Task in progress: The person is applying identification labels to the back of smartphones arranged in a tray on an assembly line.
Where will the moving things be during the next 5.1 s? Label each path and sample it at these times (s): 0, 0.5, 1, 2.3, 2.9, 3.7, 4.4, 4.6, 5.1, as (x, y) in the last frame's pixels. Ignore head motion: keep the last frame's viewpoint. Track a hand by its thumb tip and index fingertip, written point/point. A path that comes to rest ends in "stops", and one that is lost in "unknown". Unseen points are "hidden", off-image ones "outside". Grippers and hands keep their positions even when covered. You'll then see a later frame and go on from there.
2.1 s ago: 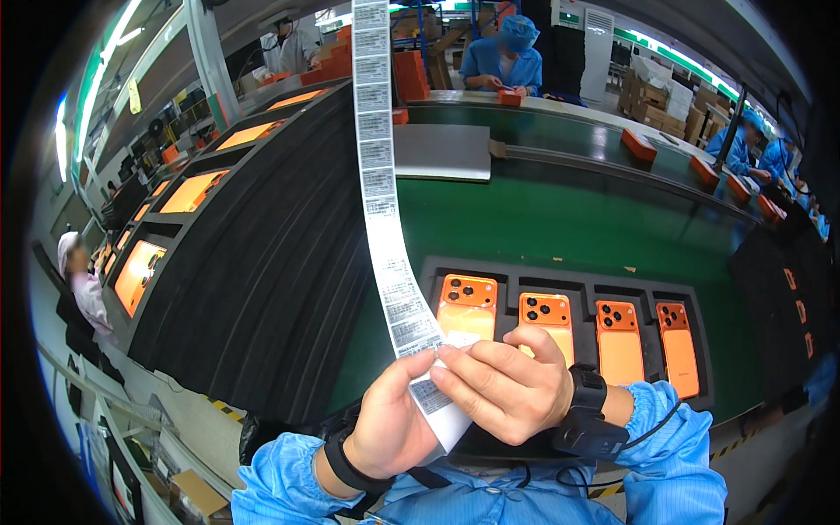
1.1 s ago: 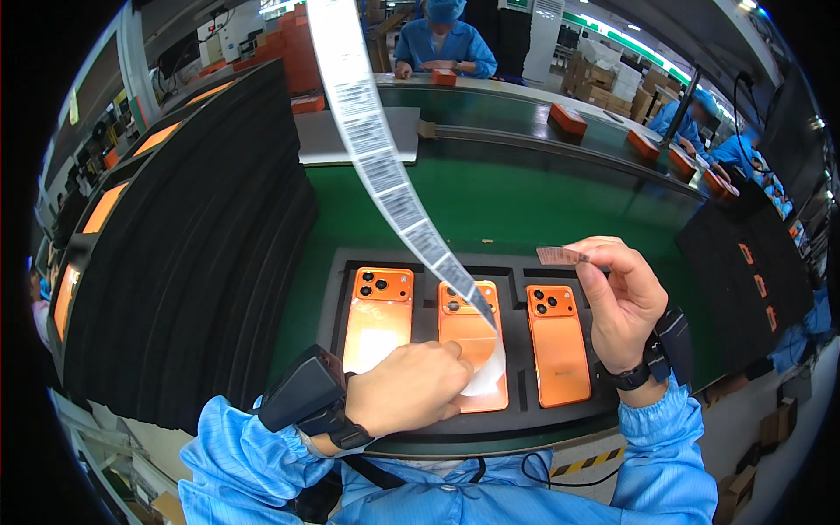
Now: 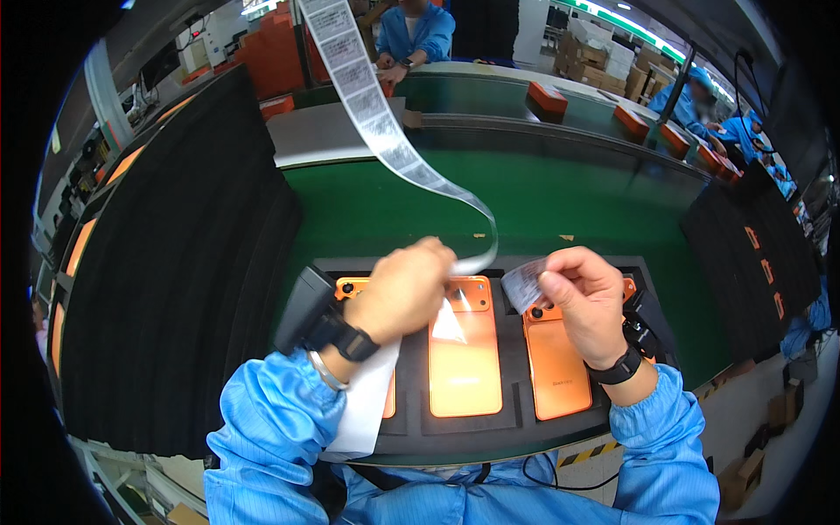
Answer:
long white strip of labels: (453, 194) (403, 201) hidden hidden (398, 199) (392, 201) (346, 229) (352, 226) (422, 204)
small barcode label: (525, 283) (481, 364) (473, 367) (478, 366) (478, 366) (476, 364) hidden hidden hidden
small barcode label: hidden hidden hidden hidden hidden hidden (434, 393) (433, 386) (446, 370)
clear protective film: (459, 308) (468, 274) hidden hidden (467, 272) (460, 301) hidden hidden hidden
left hand: (438, 279)/(441, 273) (436, 250)/(435, 257) unknown
right hand: (539, 284)/(535, 272) (486, 351)/(490, 346) (480, 355)/(483, 350) (482, 355)/(488, 350) (483, 357)/(489, 349) (464, 351)/(466, 253) (457, 378)/(450, 352) (453, 377)/(447, 345) (474, 380)/(457, 369)

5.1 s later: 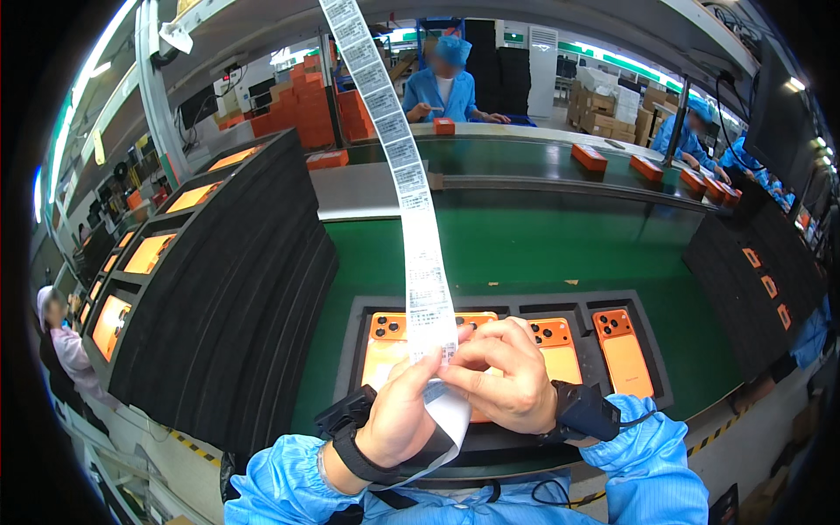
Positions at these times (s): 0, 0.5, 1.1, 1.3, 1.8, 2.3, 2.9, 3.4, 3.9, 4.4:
long white strip of labels: (423, 249) (404, 264) (458, 251) (455, 255) (422, 227) (430, 233) (437, 261) (484, 244) stops
small barcode label: (440, 374) (510, 364) (612, 309) (608, 302) (591, 315) (585, 306) (598, 307) (568, 380) stops
clear protective film: (559, 362) (559, 362) (559, 362) (559, 362) (559, 362) (559, 362) (566, 369) (551, 318) stops
left hand: (434, 347)/(461, 328) (467, 323)/(486, 312) (549, 445)/(550, 423) (555, 429)/(552, 418) (548, 429)/(546, 410) (550, 422)/(541, 410) (546, 408)/(552, 402) (535, 299)/(535, 305) (536, 303)/(534, 308) unknown
right hand: (463, 385)/(445, 370) (525, 376)/(523, 354) (621, 312)/(627, 302) (617, 311)/(623, 300) (603, 320)/(603, 310) (596, 317)/(597, 307) (612, 310)/(608, 301) (573, 373)/(573, 369) (564, 373)/(566, 372) (566, 372)/(567, 371)

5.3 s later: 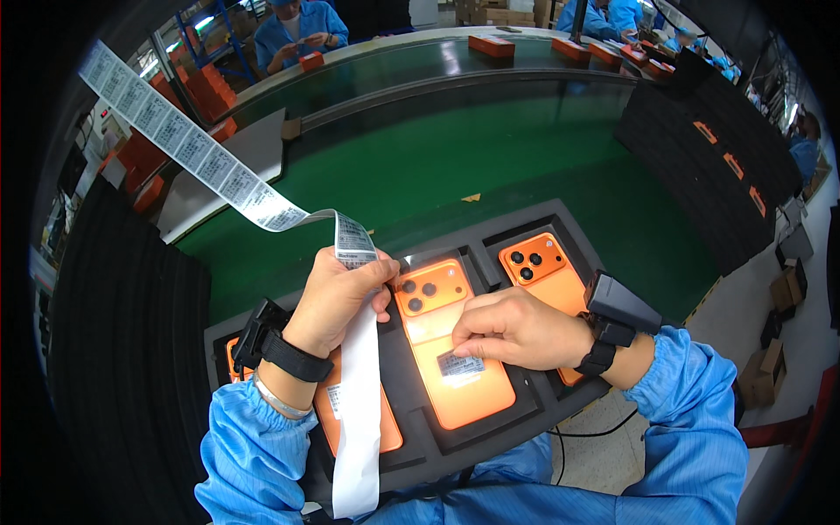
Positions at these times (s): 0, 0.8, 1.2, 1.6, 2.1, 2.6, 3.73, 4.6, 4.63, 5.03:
long white strip of labels: (295, 218) (280, 220) (257, 232) (235, 266) (248, 222) (244, 216) (329, 217) (332, 265) (332, 264) (328, 252)
small barcode label: hidden hidden hidden (383, 393) (393, 381) (465, 379) (627, 253) (614, 257) (614, 259) (613, 250)
clear protective film: (428, 269) (423, 280) (471, 369) (471, 369) (471, 369) (471, 369) hidden hidden hidden hidden
left hand: (392, 264)/(393, 270) (393, 261)/(395, 263) (389, 348)/(415, 318) (366, 362)/(414, 331) (356, 322)/(413, 292) (368, 245)/(422, 213) (578, 370)/(575, 355) (581, 363)/(571, 353) (580, 364)/(571, 354) (591, 350)/(579, 350)
right hand: (460, 352)/(464, 348) (437, 335)/(395, 258) (449, 350)/(430, 292) (412, 388)/(373, 352) (444, 381)/(406, 373) (496, 384)/(492, 378) (643, 252)/(643, 242) (628, 252)/(620, 243) stops

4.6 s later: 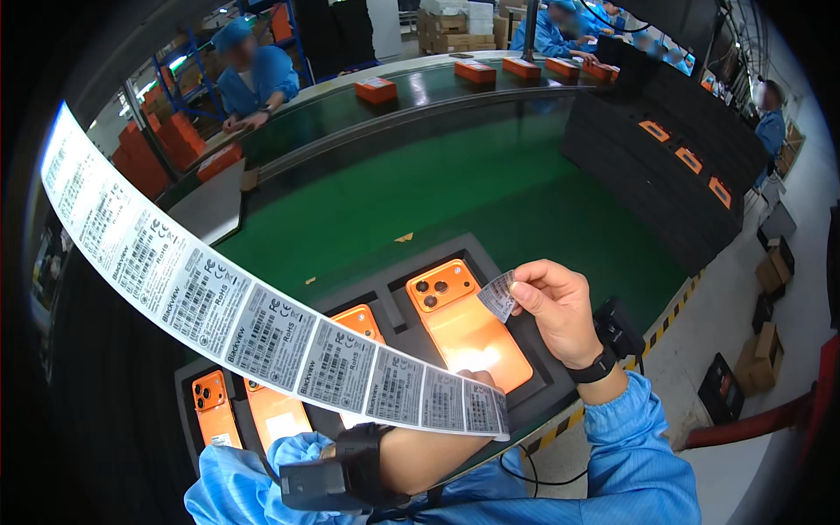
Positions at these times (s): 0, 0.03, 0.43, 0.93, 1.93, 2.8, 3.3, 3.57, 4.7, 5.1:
long white strip of labels: (243, 322) (243, 321) (234, 314) (282, 252) (307, 240) (300, 249) (291, 249) (283, 246) hidden hidden
small barcode label: (499, 295) (499, 297) (498, 289) (480, 338) (479, 339) (479, 344) (461, 343) (475, 356) stops
clear protective film: (475, 339) (475, 339) (467, 338) (427, 267) (432, 265) (434, 268) (431, 272) (439, 283) (396, 461) (396, 461)
left hand: (482, 400)/(469, 390) (481, 400)/(470, 391) (483, 388)/(474, 388) (391, 255)/(397, 268) (393, 253)/(400, 267) (395, 254)/(402, 272) (396, 252)/(404, 269) (398, 250)/(411, 263) unknown
right hand: (514, 288)/(508, 279) (514, 288)/(507, 279) (517, 282)/(511, 273) (483, 331)/(487, 324) (471, 335)/(475, 334) (475, 345)/(479, 337) (469, 330)/(462, 297) (488, 307)/(459, 275) unknown

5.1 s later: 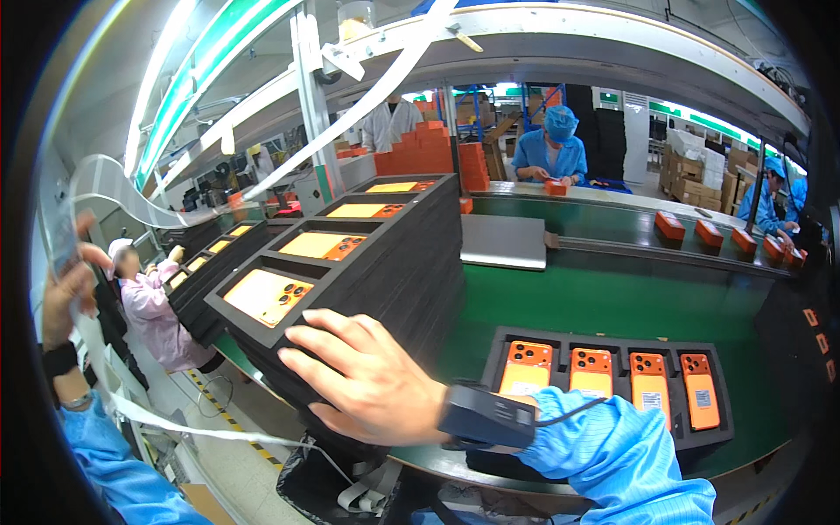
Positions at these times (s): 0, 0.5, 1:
long white strip of labels: (197, 218) (256, 278) (326, 253)
black foam tray of orange phones: (339, 228) (361, 268) (444, 272)
left hand: (83, 266)/(83, 219) (145, 281)/(153, 233) (233, 302)/(191, 198)
right hand: (324, 401)/(290, 352) (467, 369)/(446, 350) (589, 343)/(581, 328)

